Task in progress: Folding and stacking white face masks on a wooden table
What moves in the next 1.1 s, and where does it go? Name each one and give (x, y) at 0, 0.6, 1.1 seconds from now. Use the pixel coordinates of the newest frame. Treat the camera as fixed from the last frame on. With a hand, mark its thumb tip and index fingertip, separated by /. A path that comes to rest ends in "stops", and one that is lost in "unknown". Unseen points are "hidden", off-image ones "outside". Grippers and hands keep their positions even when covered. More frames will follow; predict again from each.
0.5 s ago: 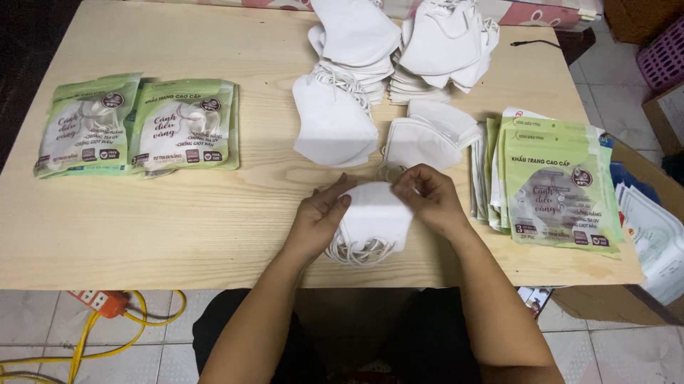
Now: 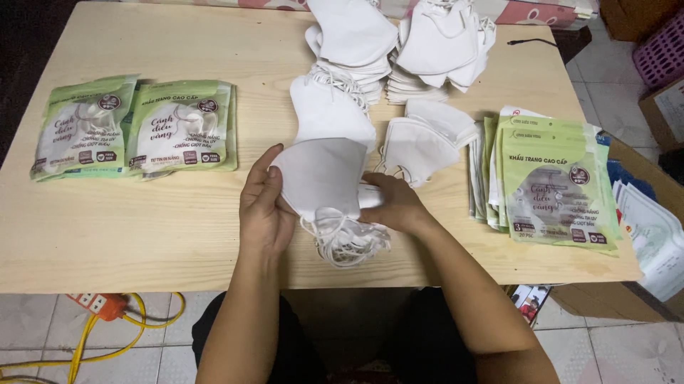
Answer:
white face mask: (320, 177) (345, 195) (360, 213)
stack of white face masks: (353, 217) (411, 177) (407, 163)
left hand: (274, 170)/(275, 150) (297, 176)/(301, 160) (340, 197)/(345, 188)
right hand: (355, 220)/(363, 179) (414, 182)/(434, 153) (417, 168)/(428, 141)

